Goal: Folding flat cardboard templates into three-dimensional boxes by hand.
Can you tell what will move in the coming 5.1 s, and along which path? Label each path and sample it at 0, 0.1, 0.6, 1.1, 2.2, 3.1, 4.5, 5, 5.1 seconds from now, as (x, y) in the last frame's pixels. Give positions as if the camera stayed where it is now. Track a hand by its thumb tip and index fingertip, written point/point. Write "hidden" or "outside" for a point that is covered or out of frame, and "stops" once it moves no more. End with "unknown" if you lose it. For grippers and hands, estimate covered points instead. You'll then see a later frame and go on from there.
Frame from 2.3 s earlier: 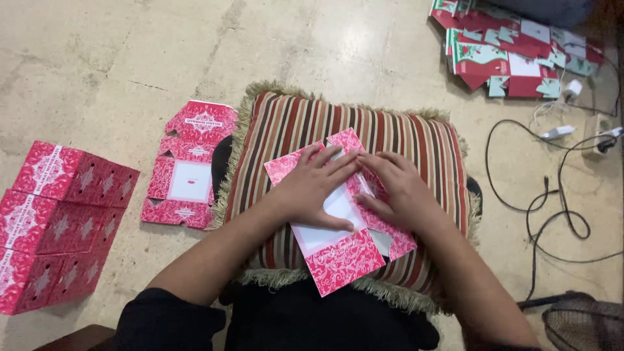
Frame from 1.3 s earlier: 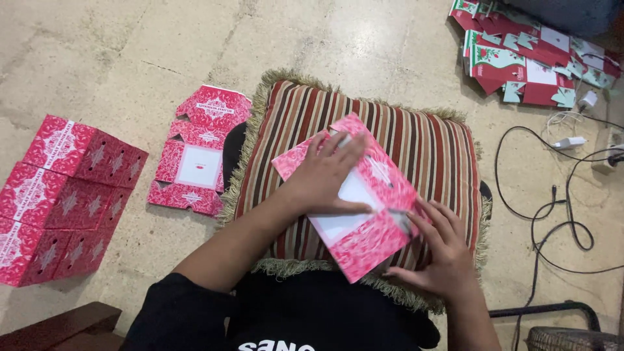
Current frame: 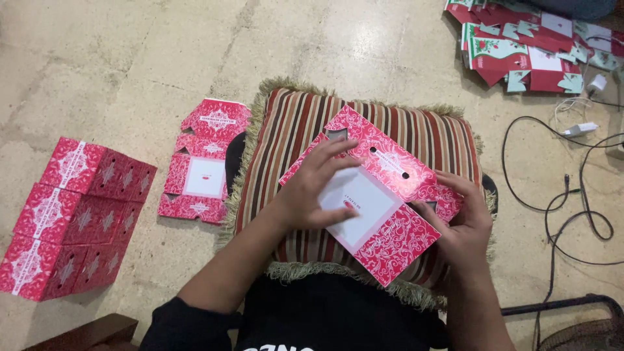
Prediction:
pink patterned cardboard box template: (371, 193) (375, 191) (388, 202) (419, 155) (367, 150) (392, 145) (393, 142) (388, 140) (390, 138)
left hand: (360, 218)/(364, 163) (354, 253)/(364, 178) (348, 218)/(361, 191) (372, 178)/(348, 140) (319, 152)/(320, 118) (315, 149)/(305, 116) (319, 148)/(318, 117) (317, 140)/(315, 105) (315, 147)/(309, 102)
right hand: (417, 203)/(441, 177) (420, 203)/(445, 179) (495, 220)/(475, 167) (461, 207)/(468, 149) (370, 216)/(444, 148) (464, 187)/(514, 173) (385, 229)/(408, 162) (369, 219)/(369, 164) (376, 205)/(372, 173)

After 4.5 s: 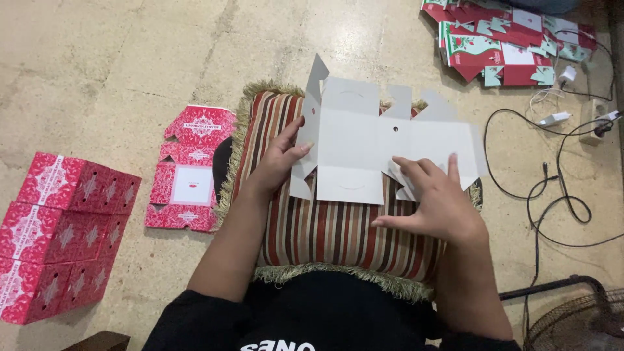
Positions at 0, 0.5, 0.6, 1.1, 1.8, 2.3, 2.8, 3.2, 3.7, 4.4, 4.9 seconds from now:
pink patterned cardboard box template: (378, 139) (373, 138) (374, 136) (378, 135) (378, 141) (379, 140) (355, 133) (349, 134) (364, 143) (355, 134) (346, 134)
left hand: (305, 149)/(303, 118) (303, 141)/(299, 107) (301, 148)/(293, 103) (300, 210)/(324, 136) (335, 168)/(319, 161) (336, 170)/(342, 151) (339, 206)/(352, 181) (284, 207)/(293, 169) (357, 225)/(358, 181) (357, 205)/(357, 166) (349, 192)/(349, 171)
right hand: (375, 226)/(393, 159) (358, 216)/(355, 163) (365, 203)/(359, 171) (396, 154)/(383, 153) (388, 174)/(379, 180) (392, 178)/(387, 168) (345, 224)/(360, 173) (375, 208)/(381, 193) (449, 148)/(442, 152) (406, 204)/(416, 177) (454, 199)/(418, 180)

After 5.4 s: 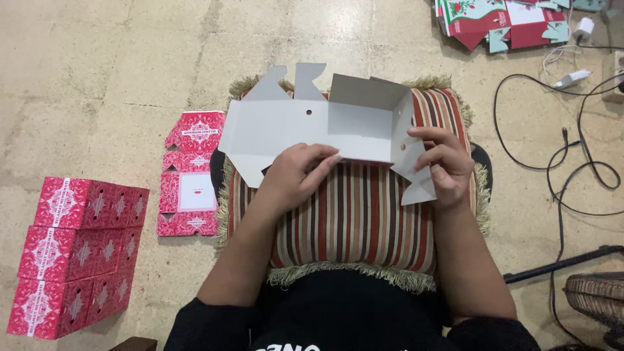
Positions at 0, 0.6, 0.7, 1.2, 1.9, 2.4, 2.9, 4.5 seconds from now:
pink patterned cardboard box template: (331, 129) (323, 132) (325, 132) (329, 135) (330, 133) (331, 131) (331, 130) (346, 111)
left hand: (336, 160)/(339, 155) (352, 176)/(351, 151) (349, 166)/(348, 153) (357, 166)/(357, 155) (357, 167)/(357, 154) (359, 184)/(346, 139) (310, 176)/(316, 166) (373, 197)/(364, 167)
right hand: (435, 169)/(418, 170) (377, 181)/(386, 166) (382, 177)/(398, 168) (378, 163)/(393, 149) (375, 167)/(384, 153) (379, 164)/(377, 152) (380, 157)/(380, 153) (404, 196)/(416, 174)

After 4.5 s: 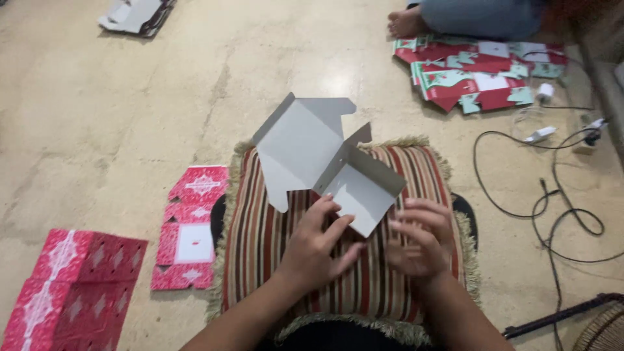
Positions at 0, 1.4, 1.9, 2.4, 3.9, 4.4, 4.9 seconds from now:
pink patterned cardboard box template: (333, 168) (353, 174) (365, 173) (360, 162) (356, 171) stops
left hand: (361, 245)/(351, 217) (330, 252)/(341, 234) (362, 255)/(338, 210) (347, 203)/(338, 201) (342, 204)/(326, 214) (332, 226)/(336, 210) (344, 208)/(357, 193)

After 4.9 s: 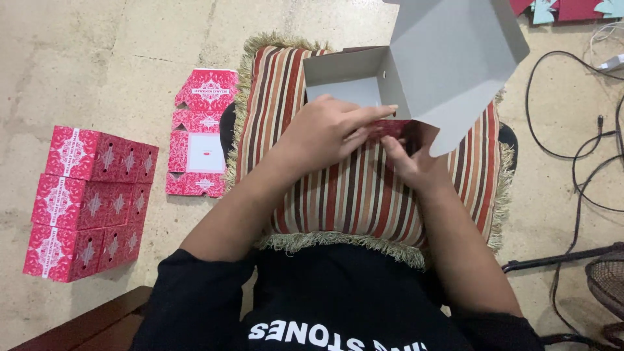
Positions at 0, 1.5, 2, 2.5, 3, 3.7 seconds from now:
pink patterned cardboard box template: (392, 86) (387, 86) (388, 85) (386, 84) (408, 83) (386, 93)
left hand: (371, 129)/(391, 111) (340, 137)/(372, 113) (334, 136)/(358, 118) (356, 147)/(364, 121) (327, 145)/(327, 52) (326, 109)/(347, 82)
right hand: (373, 128)/(382, 134) (379, 112)/(390, 118) (386, 110)/(393, 106) (385, 119)/(391, 107) (424, 111)/(439, 114) (467, 138)/(439, 114)

